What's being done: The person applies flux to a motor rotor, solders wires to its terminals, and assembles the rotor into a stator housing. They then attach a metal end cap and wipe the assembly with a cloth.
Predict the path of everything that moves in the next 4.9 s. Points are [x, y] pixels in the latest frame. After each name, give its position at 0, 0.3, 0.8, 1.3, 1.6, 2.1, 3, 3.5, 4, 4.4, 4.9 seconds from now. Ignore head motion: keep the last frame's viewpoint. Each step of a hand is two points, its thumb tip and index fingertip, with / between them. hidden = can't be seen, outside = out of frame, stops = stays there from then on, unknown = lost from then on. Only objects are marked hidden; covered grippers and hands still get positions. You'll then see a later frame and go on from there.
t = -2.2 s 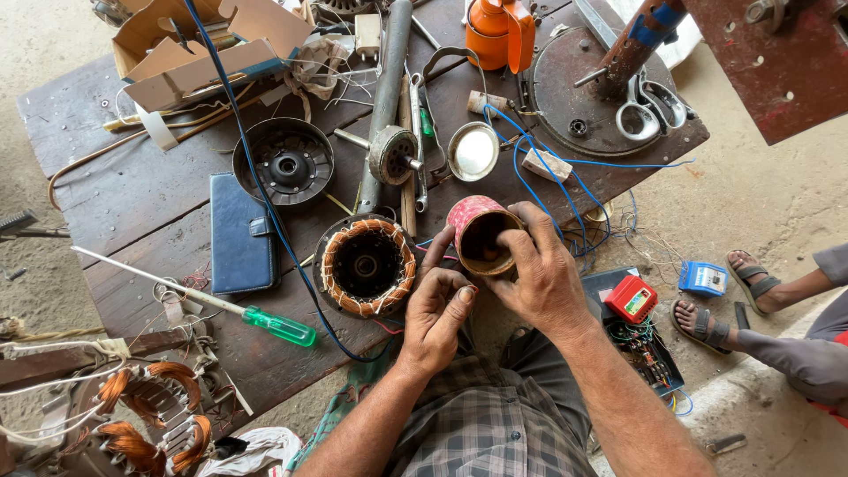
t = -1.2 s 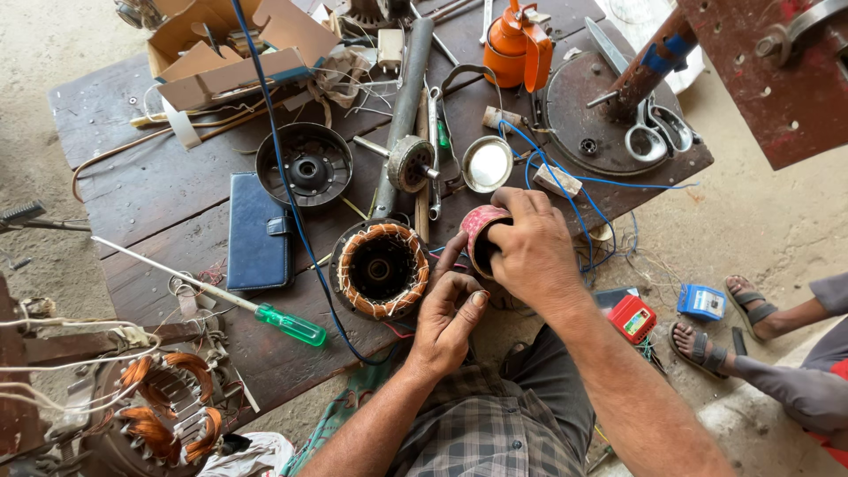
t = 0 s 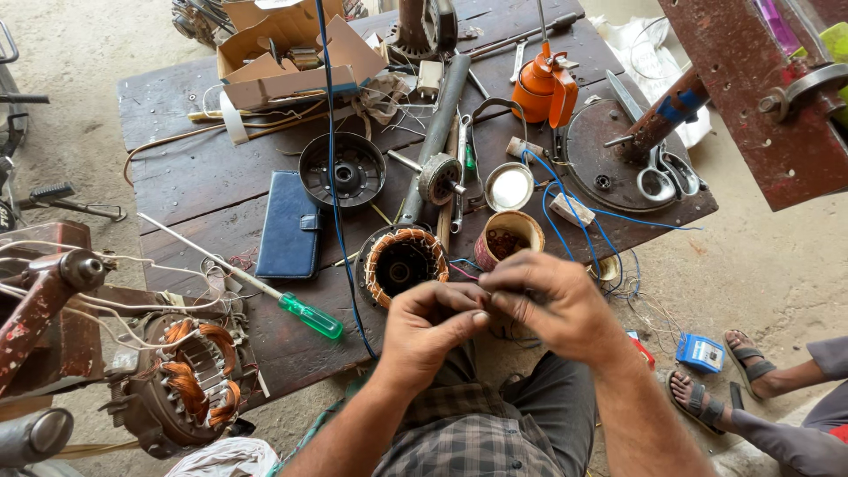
metal motor rotor with shaft: [439, 178] [439, 178] [439, 178] [435, 174] [447, 177] [471, 261] [485, 292] [504, 300] [521, 303] [509, 303] [519, 299]
left hand: [482, 317]/[473, 307] [423, 299]/[419, 273] [367, 298]/[362, 274] [358, 300]/[351, 275] [380, 301]/[372, 276] [444, 306]/[429, 281] [443, 320]/[397, 258] [433, 317]/[430, 267] [427, 298]/[430, 286] [425, 296]/[425, 288] [470, 314]/[464, 305]
right hand: [497, 302]/[487, 285] [552, 134]/[573, 112] [470, 148]/[485, 123] [414, 200]/[439, 156] [468, 166]/[469, 151] [498, 307]/[487, 229] [502, 345]/[502, 238] [521, 355]/[514, 250] [518, 361]/[551, 258] [488, 358]/[543, 266] [495, 349]/[544, 264]

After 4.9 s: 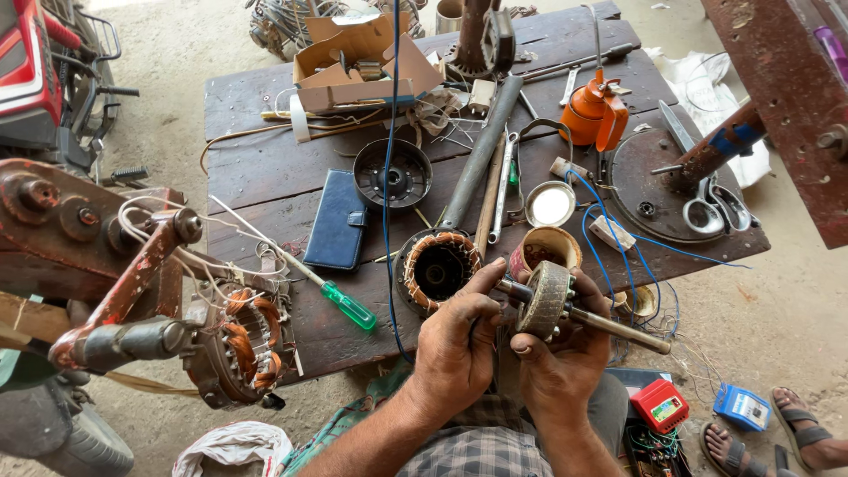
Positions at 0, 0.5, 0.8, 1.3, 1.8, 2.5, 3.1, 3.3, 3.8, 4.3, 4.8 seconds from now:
metal motor rotor with shaft: [546, 301] [569, 309] [581, 320] [610, 340] [613, 364] [605, 392] [600, 388] [600, 384] [598, 332] [520, 290] [504, 267]
left hand: [498, 310]/[494, 300] [500, 308]/[497, 301] [507, 314]/[501, 303] [542, 308]/[553, 290] [550, 324]/[558, 308] [553, 338]/[567, 321] [554, 352]/[559, 341] [559, 361]/[566, 349] [495, 329]/[502, 312] [496, 329]/[506, 315] [360, 282]/[358, 271]
right hand: [519, 344]/[572, 272] [564, 354]/[595, 276] [551, 365]/[620, 294] [568, 392]/[662, 324] [544, 395]/[675, 368] [547, 399]/[656, 415] [560, 387]/[668, 402] [541, 399]/[663, 399] [563, 380]/[641, 309] [637, 321]/[595, 293] [600, 258]/[577, 255]

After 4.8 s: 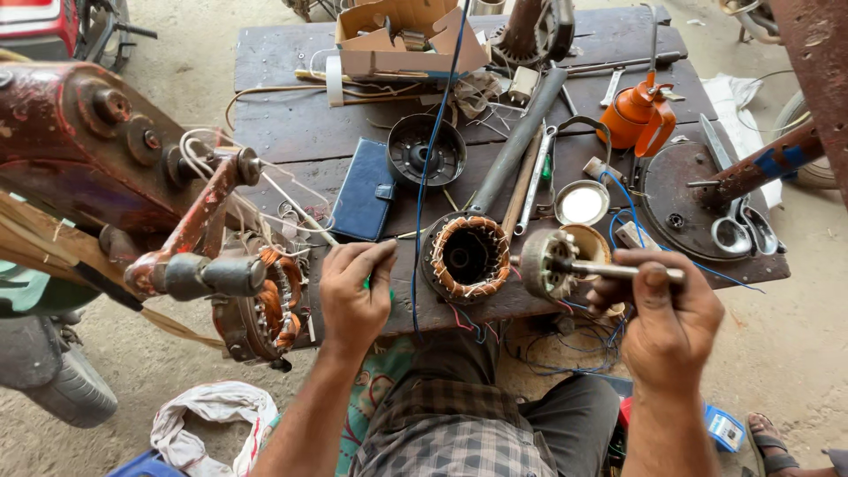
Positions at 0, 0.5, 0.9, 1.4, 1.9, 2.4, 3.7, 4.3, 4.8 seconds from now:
metal motor rotor with shaft: [549, 264] [525, 250] [515, 236] [455, 247] [440, 235] stops
orange oil can: [636, 118] [636, 118] [636, 118] [637, 129] [656, 264] [586, 363] [581, 364] [583, 363] [608, 350]
left hand: [393, 257]/[393, 246] [414, 254]/[398, 211] [507, 251]/[510, 231] [431, 214]/[445, 199] [384, 192]/[408, 189] [392, 192]/[417, 190] [391, 193]/[416, 190] [393, 194]/[414, 188] [392, 195]/[410, 185]
right hand: [656, 268]/[626, 263] [627, 235]/[601, 231] [506, 245]/[520, 218] [646, 134]/[664, 127] [810, 300]/[770, 312] [682, 380]/[665, 383] [670, 381]/[677, 373] [665, 383]/[663, 379] [722, 371]/[718, 372]

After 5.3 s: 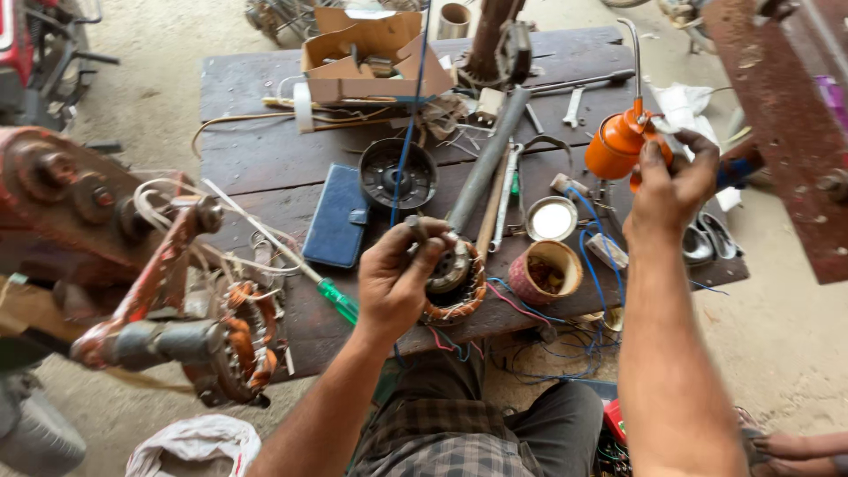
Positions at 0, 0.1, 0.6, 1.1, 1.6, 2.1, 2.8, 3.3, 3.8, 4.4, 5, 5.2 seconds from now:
metal motor rotor with shaft: [447, 264] [446, 262] [456, 265] [467, 268] [446, 272] [444, 270] [485, 254] [470, 267] [450, 269] [464, 263] [451, 267] [444, 271]
orange oil can: [623, 144] [602, 130] [589, 124] stops
left hand: [437, 244]/[444, 228] [442, 243]/[446, 226] [479, 277]/[479, 249] [477, 281]/[483, 252] [448, 338]/[423, 220] [457, 332]/[443, 259] [442, 312]/[433, 303] [386, 314]/[380, 318] [433, 319]/[418, 310] [453, 302]/[446, 293] [431, 331]/[376, 259] [454, 342]/[398, 243]
right hand: [653, 140]/[679, 131] [630, 122]/[651, 111] [603, 137]/[627, 118] [468, 279]/[474, 250] [482, 279]/[480, 258] [474, 280]/[473, 256] [558, 260]/[566, 243] [528, 266]/[531, 248] [491, 270]/[495, 251] [525, 262]/[527, 244] [496, 266]/[501, 249] [482, 271]/[484, 252]

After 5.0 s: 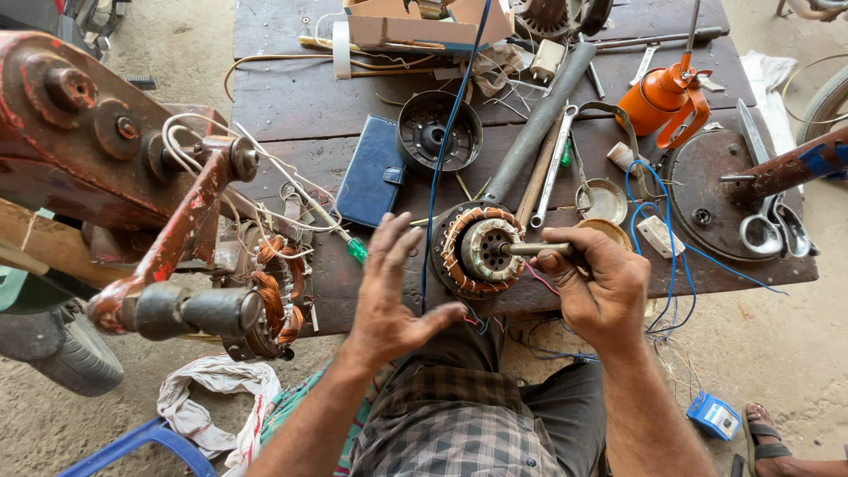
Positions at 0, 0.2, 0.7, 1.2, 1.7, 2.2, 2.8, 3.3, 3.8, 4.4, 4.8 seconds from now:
metal motor rotor with shaft: [493, 249] [485, 252] [482, 251] [479, 248] [490, 255] [493, 264] [475, 250] stops
left hand: [462, 312]/[414, 232] [484, 326]/[438, 217] [495, 318]/[449, 208] [490, 306]/[447, 206] [480, 304]/[452, 212] [488, 310]/[462, 214] [491, 317]/[448, 206] [491, 318]/[447, 206] [491, 317]/[444, 207] [488, 321]/[441, 205] [375, 239]/[352, 201]
right hand: [542, 253]/[549, 235] [526, 257]/[530, 236] [520, 265]/[519, 241] [521, 264]/[505, 226] [516, 290]/[482, 250] [499, 283]/[489, 261] [515, 263]/[506, 246] [501, 270]/[519, 238] [494, 278]/[528, 239] [522, 262]/[548, 237] [679, 182]/[702, 166]

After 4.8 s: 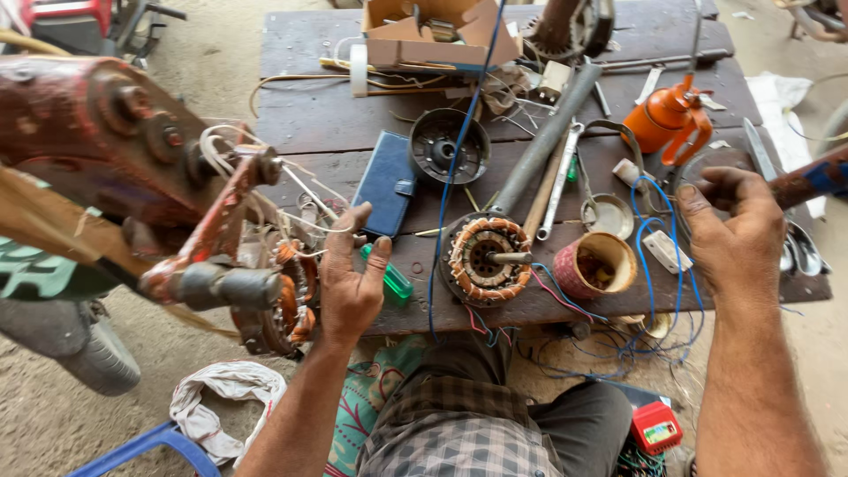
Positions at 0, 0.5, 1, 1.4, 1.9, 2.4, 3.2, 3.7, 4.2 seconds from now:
left hand: [389, 245]/[367, 209] [423, 279]/[409, 262] [415, 275]/[414, 257] [418, 277]/[416, 233] [453, 320]/[456, 283] [455, 331]/[458, 283] [472, 312]/[428, 230] [473, 313]/[432, 228] [507, 349]/[505, 318]
right hand: [681, 193]/[704, 178] [659, 171]/[695, 156] [606, 192]/[631, 182] [607, 259]/[634, 237] [484, 346]/[487, 313] [479, 363]/[486, 335] [518, 280]/[519, 250] [525, 278]/[530, 249] [615, 281]/[630, 261]

